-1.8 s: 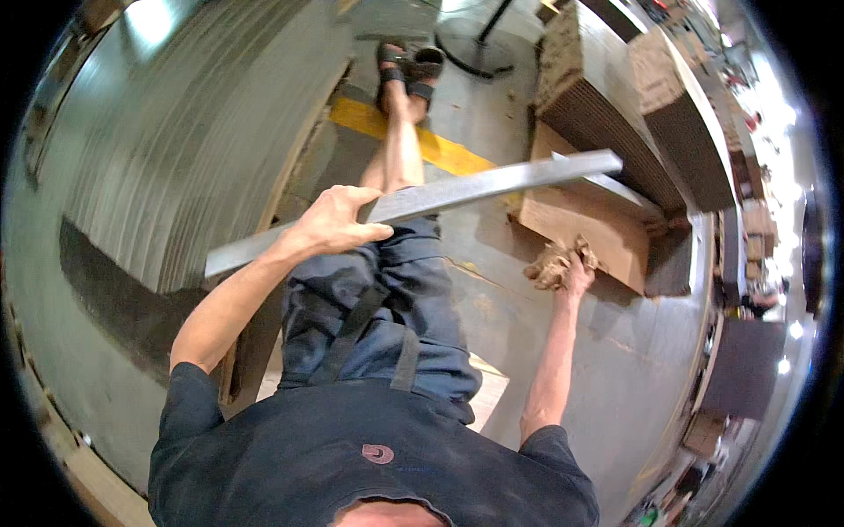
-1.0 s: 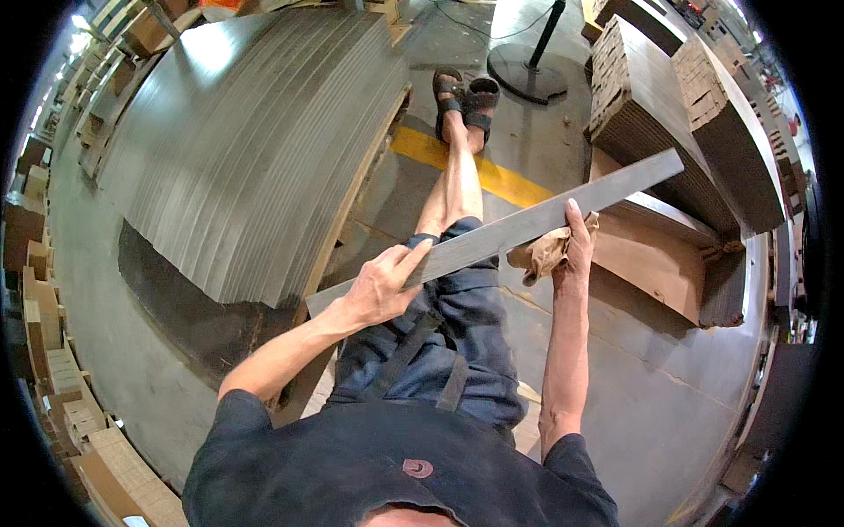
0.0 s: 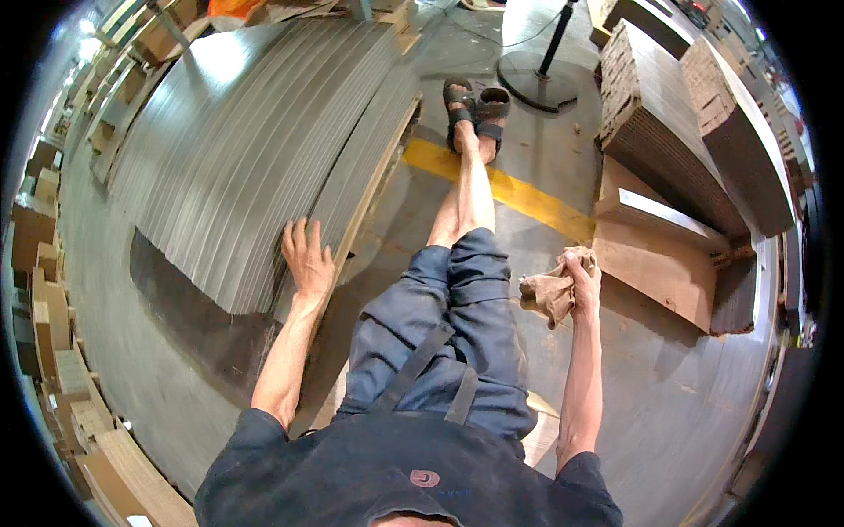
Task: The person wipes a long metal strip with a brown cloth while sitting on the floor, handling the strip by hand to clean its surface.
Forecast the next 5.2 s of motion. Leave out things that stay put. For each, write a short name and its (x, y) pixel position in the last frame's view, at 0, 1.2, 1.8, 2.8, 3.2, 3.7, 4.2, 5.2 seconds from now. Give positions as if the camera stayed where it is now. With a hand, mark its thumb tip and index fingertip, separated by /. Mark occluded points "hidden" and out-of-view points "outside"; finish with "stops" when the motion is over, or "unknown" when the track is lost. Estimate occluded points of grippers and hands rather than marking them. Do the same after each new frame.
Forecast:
crumpled brown cloth: (551, 290) (558, 322) (608, 243) (567, 298) (531, 323) (583, 312) (599, 273) (684, 324)
long metal strip: hidden hidden (669, 216) (661, 257) (646, 266) (636, 267) (637, 271) (566, 320)
left hand: (322, 250)/(311, 226) (307, 318)/(304, 330) (353, 336)/(345, 338) (530, 255)/(534, 255) (542, 280)/(546, 294) (543, 273)/(551, 295) (549, 302)/(555, 303) (374, 311)/(395, 291)
right hand: (568, 254)/(568, 251) (576, 291)/(578, 291) (619, 234)/(629, 216) (567, 300)/(570, 273) (531, 324)/(538, 299) (584, 321)/(584, 306) (577, 275)/(604, 273) (708, 315)/(706, 316)

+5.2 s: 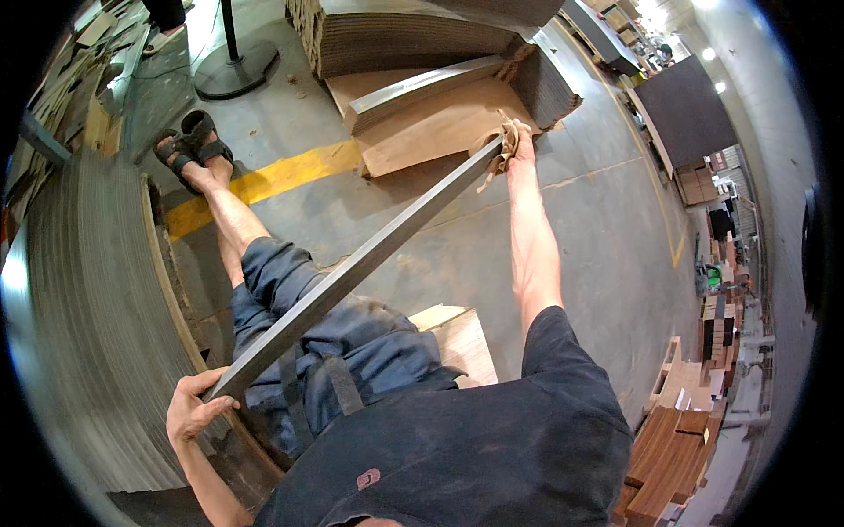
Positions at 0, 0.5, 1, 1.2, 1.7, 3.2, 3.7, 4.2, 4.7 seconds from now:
crumpled brown cloth: (502, 145) (488, 146) (525, 132) (529, 132) (308, 200) (514, 138) (349, 176) (361, 211) (376, 254)
long metal strip: (376, 250) (382, 237) (401, 236) (371, 233) (354, 189) (292, 234) (152, 206) (104, 274) (126, 288)
left hand: (235, 397)/(234, 365) (219, 379)/(233, 343) (232, 389)/(225, 375) (234, 365)/(227, 349) (287, 250)/(277, 236) (241, 351)/(215, 329) (217, 177)/(207, 194) (136, 229)/(119, 241) (195, 375)/(165, 370)
right hand: (519, 122)/(519, 123) (523, 141)/(515, 134) (563, 123)/(546, 117) (531, 120)/(531, 115) (324, 243)/(301, 214) (511, 140)/(508, 132) (338, 188)/(338, 154) (358, 226)/(360, 205) (370, 254)/(370, 233)

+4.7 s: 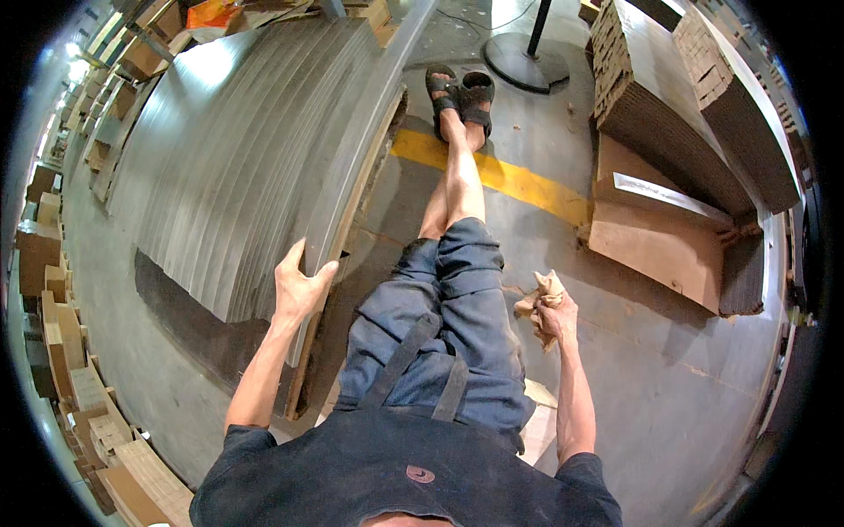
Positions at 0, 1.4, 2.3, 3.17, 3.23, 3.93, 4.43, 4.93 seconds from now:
crumpled brown cloth: (542, 306) (539, 305) (547, 290) (617, 207) (619, 206) (553, 260) (544, 289) (565, 308)
long metal strip: (350, 158) (306, 207) hidden hidden hidden hidden hidden hidden
long metal strip: hidden hidden (670, 193) hidden hidden (611, 253) (605, 262) (610, 266)
left hand: (335, 266)/(310, 238) (276, 315)/(278, 324) (278, 345)/(287, 350) (355, 361)/(353, 363) (356, 361)/(354, 364) (517, 252)/(524, 250) (529, 259)/(538, 265) (541, 272)/(544, 283)
right hand: (539, 302)/(551, 286) (532, 307)/(542, 293) (553, 278)/(558, 272) (622, 199)/(629, 171) (622, 201)/(628, 174) (555, 274)/(557, 247) (541, 293)/(541, 265) (571, 302)/(573, 287)

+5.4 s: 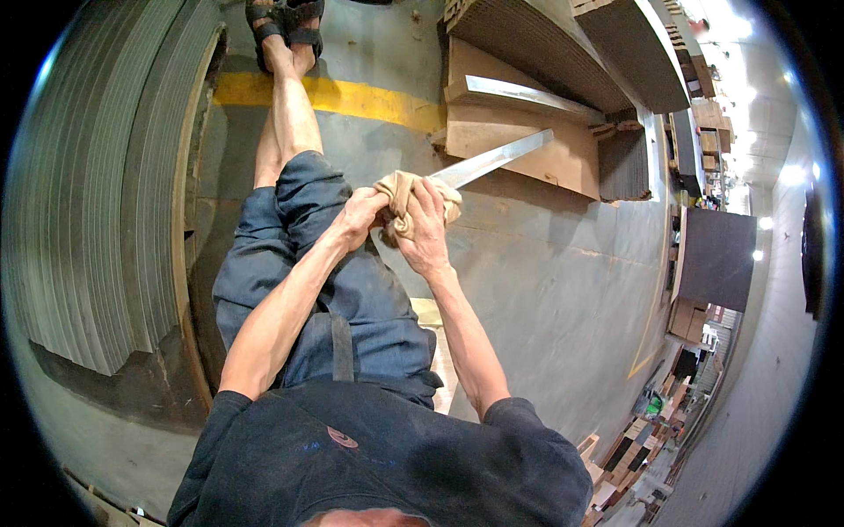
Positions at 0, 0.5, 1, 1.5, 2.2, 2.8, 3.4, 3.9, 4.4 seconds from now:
crumpled brown cloth: (413, 202) (486, 191) (442, 203) (501, 189) (495, 195) (421, 177) (459, 157) (427, 156) (266, 165)
long metal strip: (471, 169) (476, 178) (478, 176) (386, 221) (411, 183) (400, 179) (382, 184) (373, 164) (359, 156)
left hand: (387, 190)/(399, 200) (394, 214)/(398, 223) (423, 239)/(414, 227) (274, 323)/(259, 297) (290, 256)/(302, 228) (271, 229)/(294, 182) (290, 242)/(303, 191) (275, 220)/(252, 162) (172, 149)/(257, 134)
right hand: (404, 219)/(412, 186) (490, 189)/(490, 177) (435, 218)/(450, 198) (508, 185)/(512, 178) (526, 195)/(523, 188) (422, 205)/(426, 180) (462, 181)/(469, 151) (418, 181)/(428, 152) (271, 222)/(258, 169)

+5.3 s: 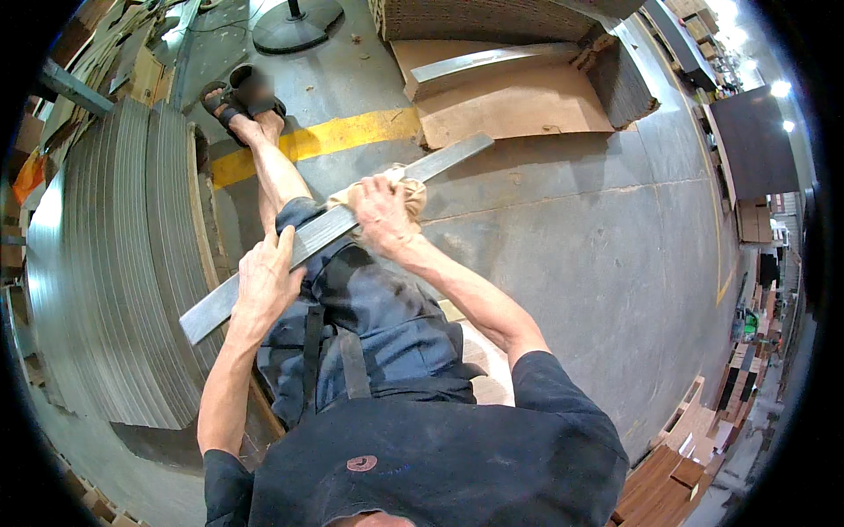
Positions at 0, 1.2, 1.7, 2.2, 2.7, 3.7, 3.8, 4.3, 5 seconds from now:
crumpled brown cloth: (390, 196) (440, 235) (439, 243) (436, 239) (428, 248) (449, 267) (443, 247) (422, 152) (430, 124)
long metal strip: (343, 217) (161, 236) (159, 233) hidden hidden hidden hidden hidden hidden
left hand: (292, 274)/(286, 232) (195, 331)/(167, 321) (184, 313)/(164, 302) (261, 330)/(259, 323) (226, 285)/(229, 280) (249, 179)/(253, 173) (284, 193)/(293, 184) (309, 217)/(316, 206) (310, 221)/(321, 210)
right hand: (367, 214)/(362, 194) (445, 222)/(431, 213) (445, 232)/(433, 226) (447, 239)/(431, 228) (423, 245)/(415, 238) (437, 250)/(442, 248) (434, 222)/(444, 220) (431, 130)/(442, 125) (412, 112)/(415, 109)

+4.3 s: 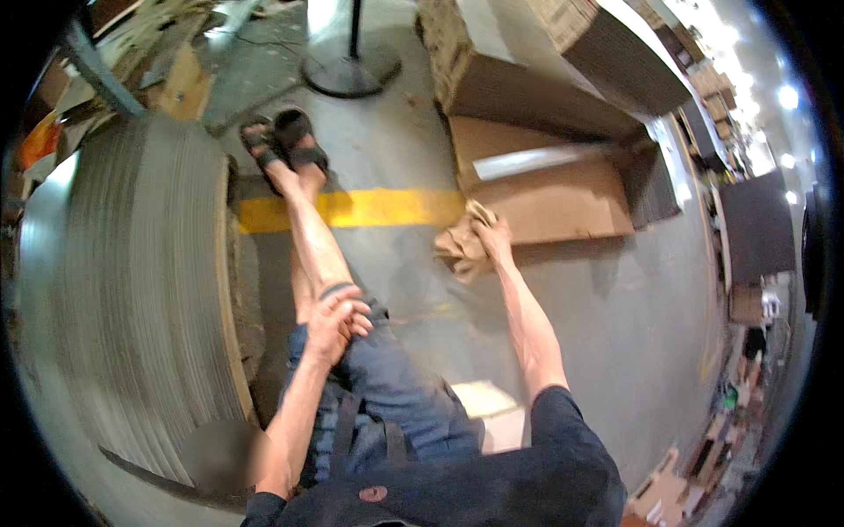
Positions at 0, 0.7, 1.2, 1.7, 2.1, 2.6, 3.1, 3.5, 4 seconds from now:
crumpled brown cloth: (464, 242) (471, 208) (493, 221) (436, 309) (493, 235) (491, 230) (453, 355) (477, 372) (468, 322)
long metal strip: hidden hidden hidden hidden (556, 173) (564, 174) (534, 261) (513, 280) (521, 276)
small stack of metal strips: (543, 161) (541, 163) (566, 177) (557, 179) stops
left hand: (352, 303)/(359, 291) (353, 307)/(364, 295) (357, 300)/(369, 288) (351, 296)/(358, 285) (352, 298)/(358, 286) (354, 297)/(361, 286) (471, 297)/(474, 310) (465, 312)/(473, 317) (456, 306)/(464, 314)
right hand: (478, 223)/(488, 217) (457, 192)/(459, 189) (471, 217)/(473, 211) (444, 285)/(441, 276) (513, 229)/(519, 194) (503, 215)/(496, 197) (459, 343)/(458, 321) (491, 349)/(486, 336) (451, 328)/(454, 309)

